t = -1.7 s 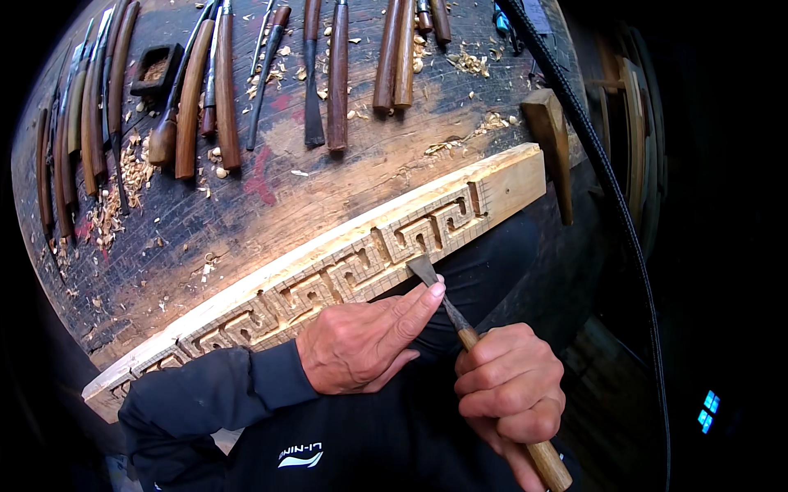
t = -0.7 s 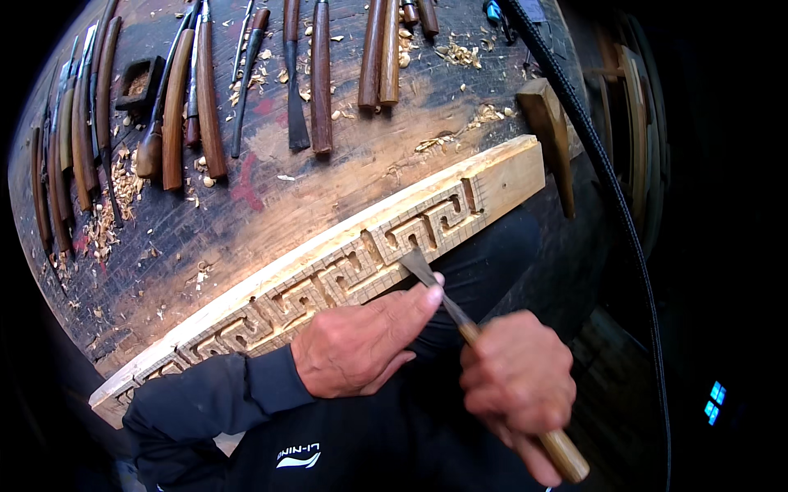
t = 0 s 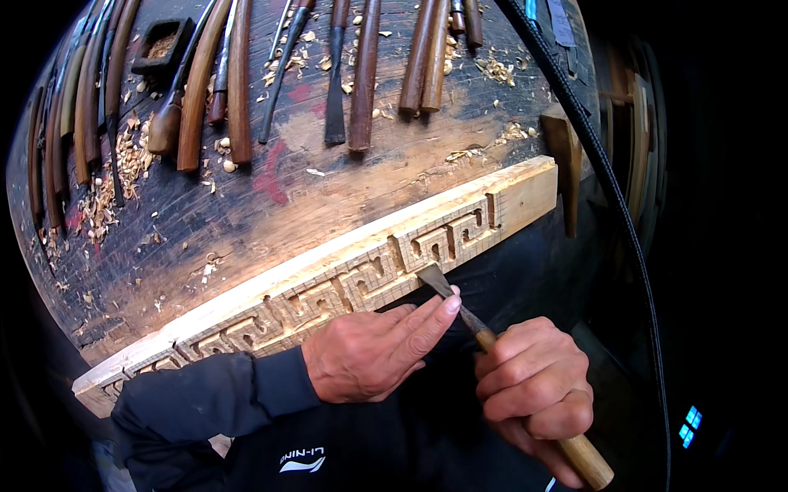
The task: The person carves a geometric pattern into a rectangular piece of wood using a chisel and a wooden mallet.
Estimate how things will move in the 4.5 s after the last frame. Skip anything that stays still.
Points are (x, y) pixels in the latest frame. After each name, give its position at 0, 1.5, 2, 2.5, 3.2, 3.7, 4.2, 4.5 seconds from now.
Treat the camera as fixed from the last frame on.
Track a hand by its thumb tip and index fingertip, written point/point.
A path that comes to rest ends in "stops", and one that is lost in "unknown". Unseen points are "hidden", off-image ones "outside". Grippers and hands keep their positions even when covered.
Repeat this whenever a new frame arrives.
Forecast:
flat chisel with wooden handle: (496, 352) (498, 358) (504, 339) (495, 343) (492, 366) (484, 351) (448, 373) (428, 391)
left hand: (411, 360)/(454, 297) (411, 357)/(457, 303) (412, 358)/(454, 292) (415, 359)/(451, 292) (412, 358)/(458, 310) (412, 355)/(450, 298) (412, 350)/(445, 309) (409, 358)/(446, 337)
right hand: (576, 473)/(521, 423) (583, 483)/(526, 427) (615, 473)/(542, 403) (590, 480)/(525, 406) outside/(523, 434) outside/(515, 415) outside/(446, 434) outside/(428, 452)

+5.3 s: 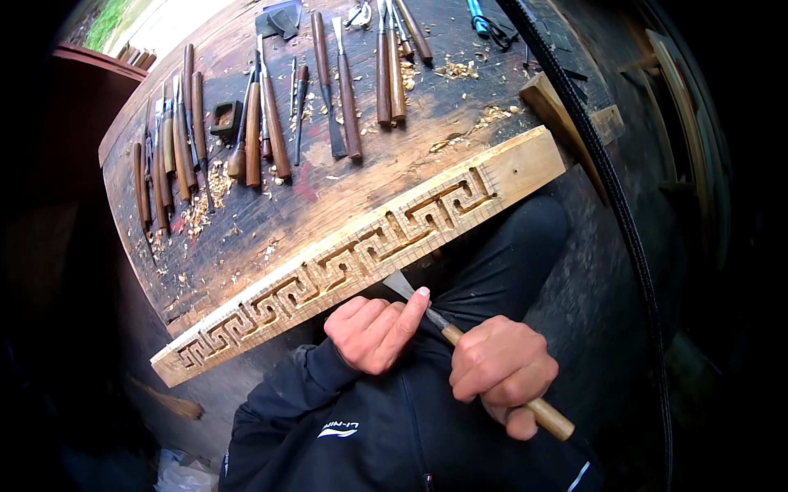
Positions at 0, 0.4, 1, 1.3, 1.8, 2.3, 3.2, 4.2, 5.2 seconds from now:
flat chisel with wooden handle: (465, 346) (469, 322) (477, 294) (473, 287) (436, 317) (346, 366) (346, 344) (347, 339) (355, 339)
left hand: (398, 315)/(423, 287) (405, 302)/(424, 272) (413, 303)/(426, 264) (415, 302)/(423, 264) (412, 293)/(413, 264) (387, 299)/(381, 278) (375, 309)/(376, 287) stops
right hand: (521, 447)/(489, 398) (569, 417)/(504, 376) (614, 339)/(534, 346) (625, 314)/(532, 338) (458, 454)/(438, 372) (302, 421)/(327, 385) (282, 418)/(313, 387) (282, 407)/(311, 382) (285, 409)/(321, 385)

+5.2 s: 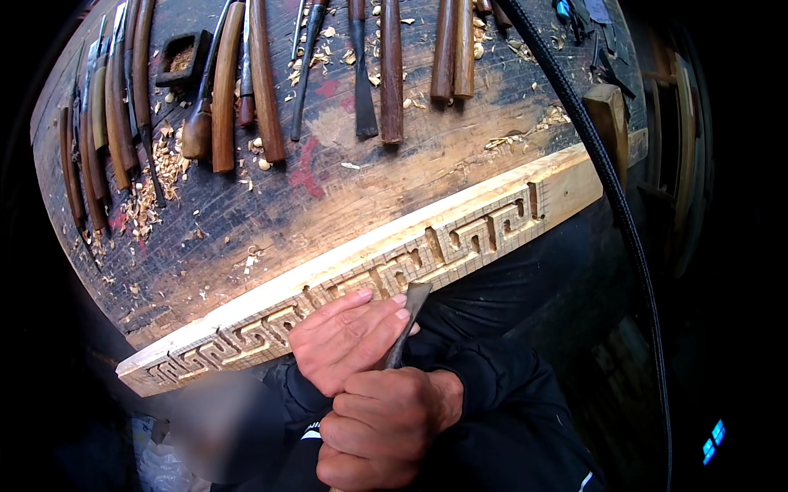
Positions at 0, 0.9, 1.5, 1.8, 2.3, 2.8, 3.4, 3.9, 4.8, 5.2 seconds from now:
flat chisel with wooden handle: (382, 384) (381, 379) (383, 376) (381, 378) (403, 366) (384, 387) (472, 375) (544, 382) (539, 393) (525, 376)
left hand: (393, 331)/(402, 310) (406, 331)/(411, 306) (416, 320)/(414, 295) (415, 330)/(414, 294) (433, 311)/(420, 294) (379, 310)/(363, 302) (290, 316)/(243, 275) (280, 319)/(248, 278) (406, 338)/(407, 326) (440, 322)/(478, 293)
right hand: (325, 480)/(356, 446) (328, 468)/(353, 439) (323, 460)/(372, 421) (320, 470)/(368, 420) (341, 482)/(389, 415) (323, 439)/(360, 428) (427, 390)/(445, 382) (533, 399)/(512, 377) (570, 484)/(533, 426) (597, 489)/(533, 436)

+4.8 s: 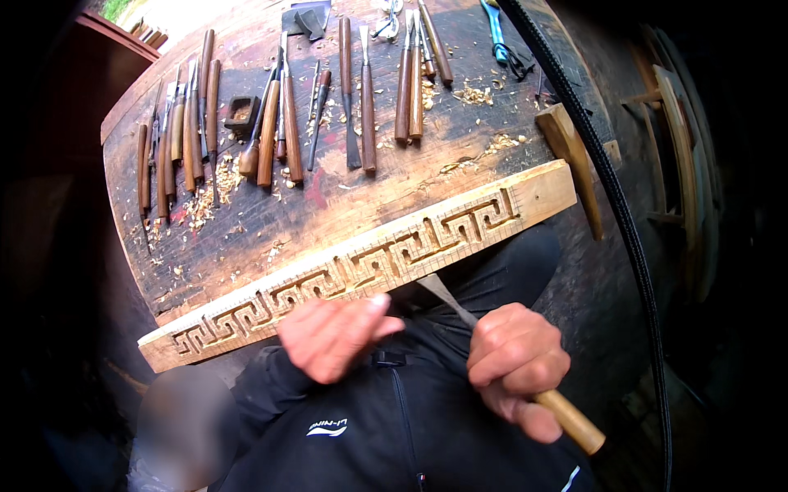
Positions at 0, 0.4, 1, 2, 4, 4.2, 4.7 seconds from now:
flat chisel with wooden handle: (495, 344) (478, 327) (476, 278) (441, 290) (452, 280) (440, 321) (454, 320)
left hand: (391, 321)/(382, 290) (422, 312)/(441, 271) (430, 288)/(436, 248) (425, 285)/(419, 250) (428, 285)/(431, 245) (425, 309)/(431, 270) (424, 299)/(435, 263)
right hand: (549, 453)/(498, 388) (562, 423)/(486, 377) (601, 325)/(508, 314) (407, 313)/(442, 330) (468, 392)/(443, 317) (458, 428)/(447, 378) (491, 459)/(451, 365)

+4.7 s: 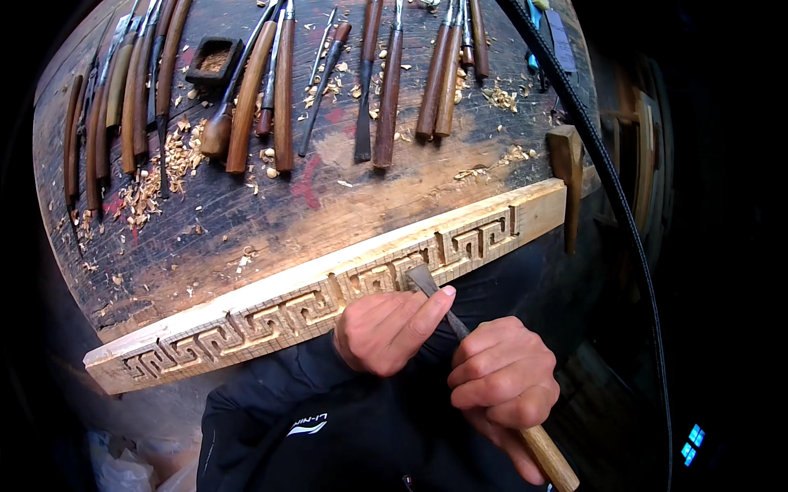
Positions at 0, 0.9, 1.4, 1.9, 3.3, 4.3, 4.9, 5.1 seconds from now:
flat chisel with wooden handle: (478, 357) (483, 359) (454, 384) (461, 365) (466, 347) stops
left hand: (420, 315)/(446, 286) (419, 336)/(450, 307) (424, 343)/(440, 330) (425, 322)/(434, 312) (422, 319)/(435, 304) (414, 317)/(436, 296) stops
right hand: (537, 482)/(484, 406) (532, 477)/(498, 407) (485, 484)/(464, 430) (513, 443)/(469, 404) (503, 398)/(481, 382) (518, 393)/(484, 377) (520, 407)/(479, 391) (520, 404)/(476, 387)

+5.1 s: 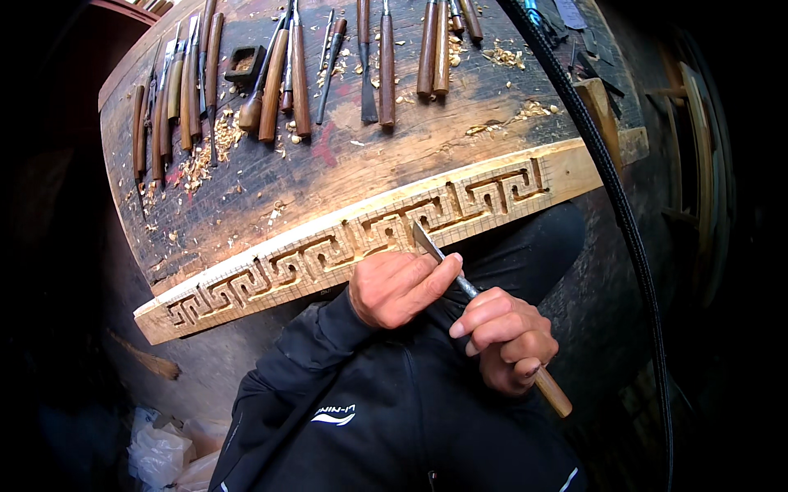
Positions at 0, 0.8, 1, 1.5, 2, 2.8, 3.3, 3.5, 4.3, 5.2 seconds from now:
flat chisel with wooden handle: (486, 310) (482, 322) (456, 348) (442, 339) (437, 336) (437, 332) (441, 322) (438, 314) (444, 328) (441, 324)
left hand: (435, 284)/(459, 258) (434, 296)/(453, 266) (425, 308)/(437, 293) (407, 294)/(424, 288) (411, 299)/(421, 289) (413, 296)/(425, 283) (408, 291)/(429, 272) (407, 286)/(429, 266) (407, 301)/(442, 279) (407, 295)/(440, 273)
right hand: (539, 378)/(498, 360) (509, 392)/(496, 366) (452, 396)/(465, 348) (437, 364)/(441, 336) (439, 353)/(436, 332) (442, 348)/(436, 328) (444, 340)/(440, 318) (442, 334)/(438, 312) (441, 347)/(438, 330) (438, 335)/(437, 322)

